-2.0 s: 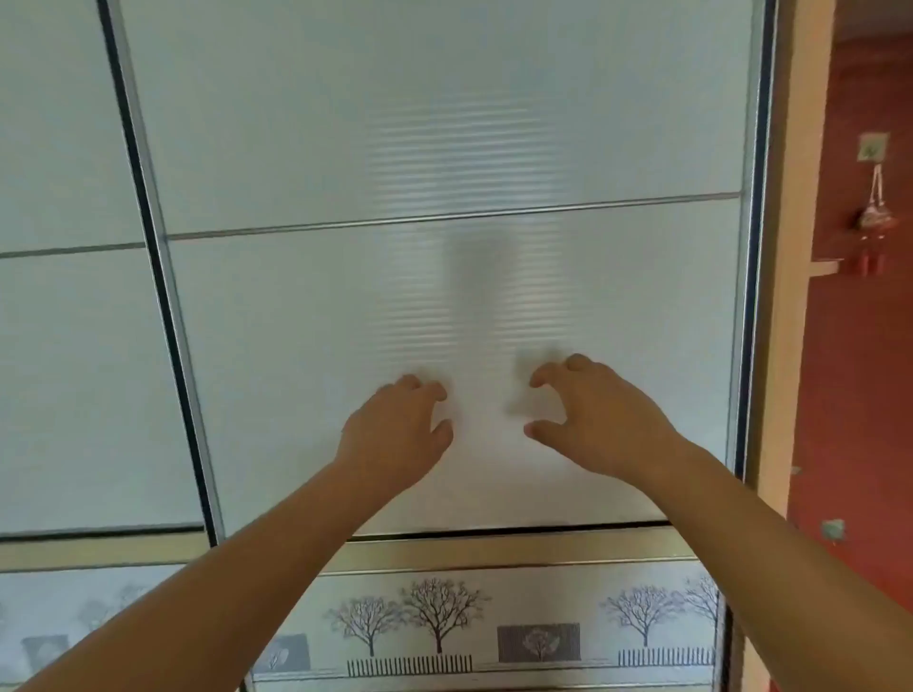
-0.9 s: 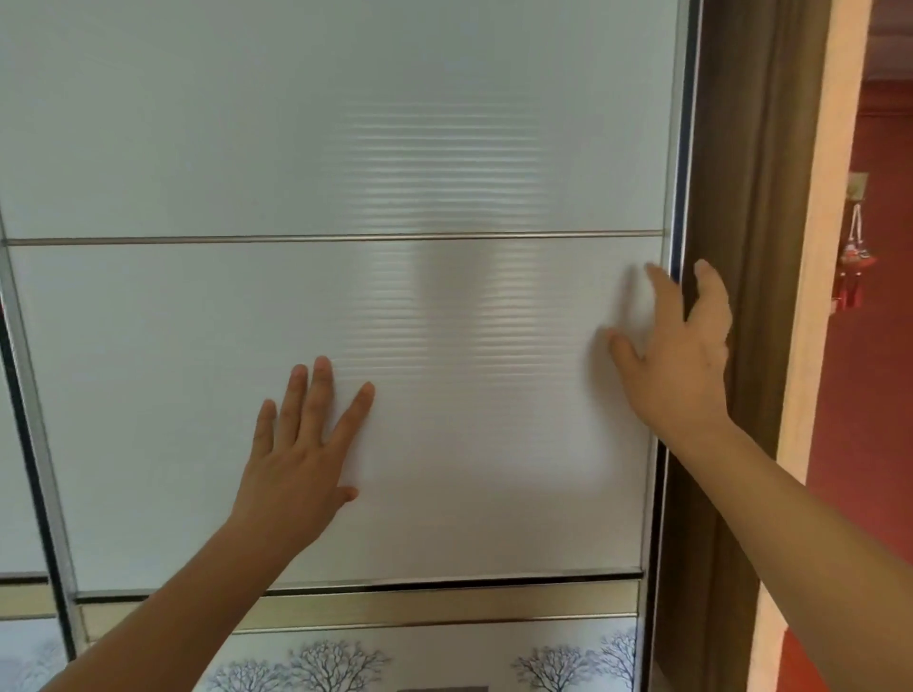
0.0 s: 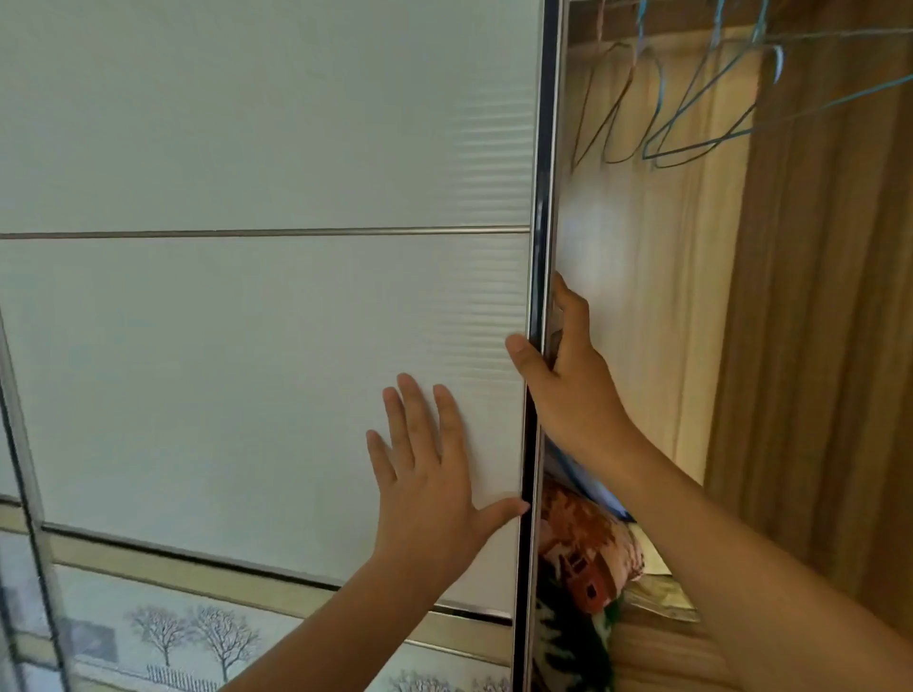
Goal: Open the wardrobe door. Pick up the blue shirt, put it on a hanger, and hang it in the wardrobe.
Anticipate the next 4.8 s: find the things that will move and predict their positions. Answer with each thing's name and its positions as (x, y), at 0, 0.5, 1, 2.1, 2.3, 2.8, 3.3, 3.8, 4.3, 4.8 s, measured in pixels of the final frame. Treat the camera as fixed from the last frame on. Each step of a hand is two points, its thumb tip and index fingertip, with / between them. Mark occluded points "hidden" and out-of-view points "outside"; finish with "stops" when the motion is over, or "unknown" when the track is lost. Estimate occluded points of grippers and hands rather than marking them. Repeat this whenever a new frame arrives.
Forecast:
white sliding wardrobe door: (271, 371) (174, 383) (139, 374) (123, 401) (125, 417) (161, 486) (161, 486) hidden hidden hidden
left hand: (528, 495)/(433, 388) (394, 477)/(307, 387) (343, 468)/(257, 383) (308, 467)/(233, 396) (298, 507)/(242, 463) (388, 594)/(361, 598) (541, 631)/(525, 622) outside outside unknown
right hand: (510, 334)/(550, 271) (360, 335)/(395, 271) (303, 335)/(337, 272) (279, 363)/(307, 276) (332, 416)/(330, 358) (527, 570)/(522, 556) (620, 629)/(625, 617) outside outside unknown

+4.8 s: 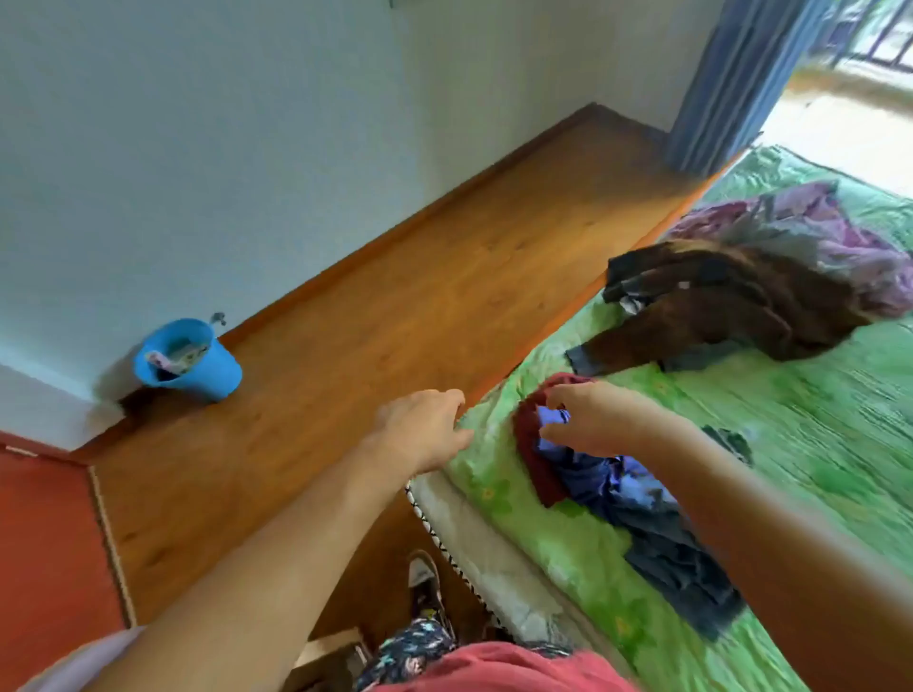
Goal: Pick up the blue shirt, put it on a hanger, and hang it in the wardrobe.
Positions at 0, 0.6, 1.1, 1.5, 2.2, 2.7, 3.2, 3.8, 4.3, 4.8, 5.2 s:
blue button-up shirt: (585, 464) (585, 464) (584, 458) (580, 474) (604, 439) (674, 343) (687, 379) (646, 341) (674, 306) (688, 286) (724, 254)
left hand: (471, 424)/(461, 402) (547, 418)/(550, 402) (537, 433)/(548, 421) (545, 444)/(554, 431) (594, 347)/(600, 345) (665, 249)/(674, 242) (774, 179)/(804, 185) (742, 186)/(760, 188) (788, 51)/(854, 15) (776, 18)/(814, 3) outside
right hand: (542, 429)/(552, 412) (624, 460)/(645, 458) (585, 454)/(598, 444) (571, 458)/(582, 452) (707, 359)/(691, 347) outside/(885, 136) (851, 211)/(882, 153) outside (686, 296)/(708, 261) (799, 222)/(857, 197) (667, 263)/(728, 246)

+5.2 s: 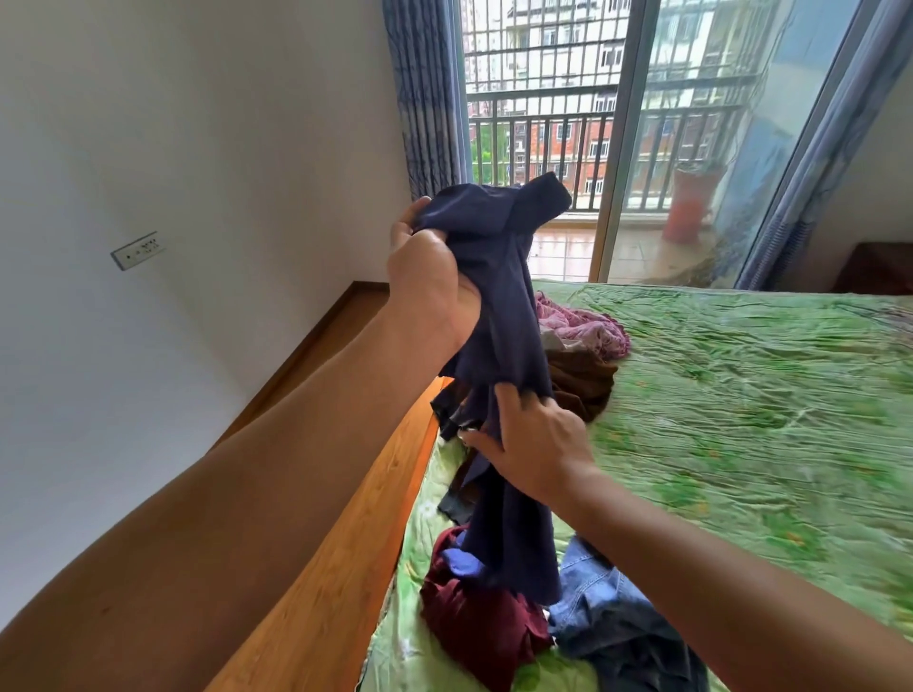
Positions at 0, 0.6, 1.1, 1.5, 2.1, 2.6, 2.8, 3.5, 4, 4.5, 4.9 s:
blue button-up shirt: (506, 371) (509, 444) (538, 465) (513, 466) (444, 508) (405, 531) (408, 536) (401, 488) (469, 433) (654, 491) outside
left hand: (436, 222)/(453, 214) (456, 315)/(423, 279) (490, 372)/(499, 373) (421, 339)/(434, 339) (330, 378)/(360, 384) (351, 389)/(377, 398) (359, 391)/(384, 394) (303, 372)/(321, 371) (383, 304)/(392, 304) (535, 339)/(557, 349) (862, 473)/(898, 492)
right hand: (470, 431)/(503, 398) (534, 315)/(523, 323) (503, 334)/(517, 342) (530, 396)/(540, 405) (504, 412)/(493, 404) (417, 456)/(431, 430) (409, 472)/(419, 419) (519, 396)/(501, 378) (672, 353)/(653, 347) outside outside

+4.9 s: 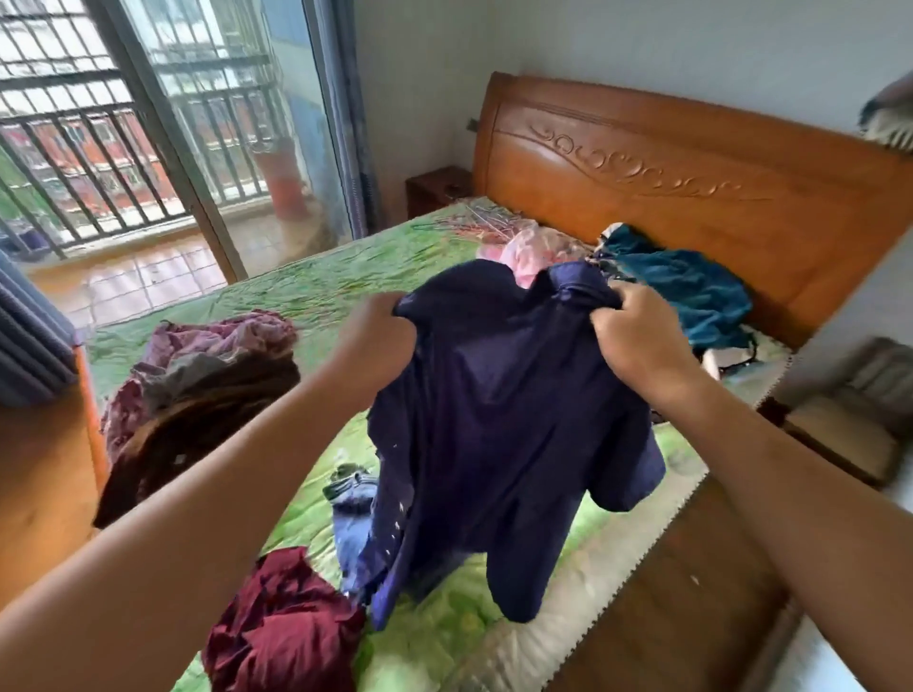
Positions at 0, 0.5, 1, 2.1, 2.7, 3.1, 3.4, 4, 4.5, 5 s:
blue button-up shirt: (499, 421) (727, 443) outside hidden hidden hidden hidden hidden hidden hidden
left hand: (396, 338)/(419, 338) (685, 335)/(726, 341) outside unknown
right hand: (600, 318)/(596, 327) (848, 372)/(825, 374) outside unknown

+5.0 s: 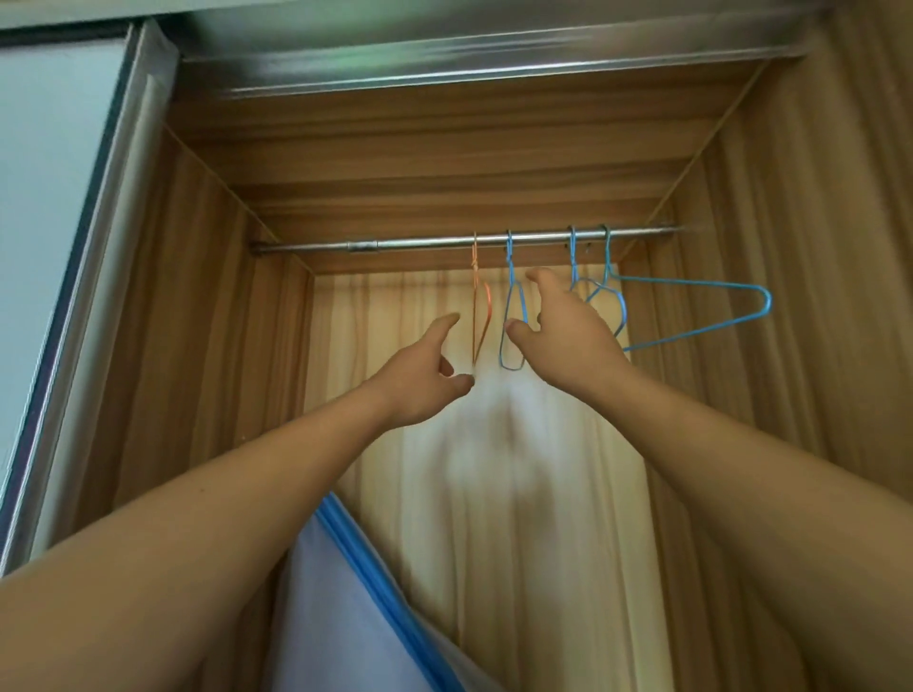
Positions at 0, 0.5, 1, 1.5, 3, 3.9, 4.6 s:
orange wire hanger: (481, 307) (477, 304) (474, 305) (455, 289) (476, 563) outside outside
blue wire hanger: (514, 314) (519, 324) (525, 315) (522, 323) (486, 339) stops
left hand: (473, 375)/(455, 310) (487, 317)/(491, 301) (442, 292)/(448, 266) (434, 287)/(436, 278) (395, 579)/(388, 538) (411, 689)/outside outside
right hand: (510, 316)/(529, 278) (565, 319)/(561, 302) (528, 331)/(539, 323) (533, 343)/(542, 336) (495, 541)/(470, 523) outside outside

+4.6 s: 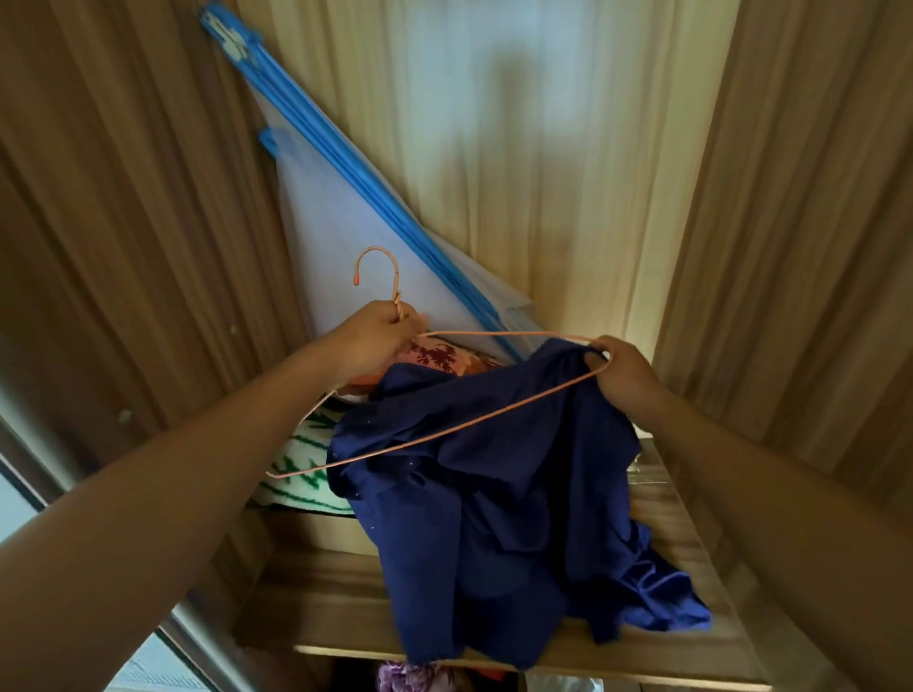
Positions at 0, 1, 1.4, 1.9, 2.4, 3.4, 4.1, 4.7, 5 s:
blue button-up shirt: (506, 499) (510, 506) (512, 505) (544, 495) (592, 479) (589, 294) (445, 144) (385, 15) outside
orange wire hanger: (428, 378) (485, 372) (520, 350) (531, 328) (601, 313) (520, 144) outside outside outside
left hand: (425, 317)/(416, 338) (504, 280)/(503, 303) (495, 326)/(470, 306) (563, 469)/(525, 389) (447, 350)/(462, 351) (439, 134)/(425, 132) (386, 14)/(386, 5) outside outside
right hand: (590, 359)/(582, 363) (539, 314)/(562, 326) (544, 300)/(550, 315) (578, 259)/(588, 282) (652, 250)/(664, 272) (640, 81)/(643, 87) outside outside outside

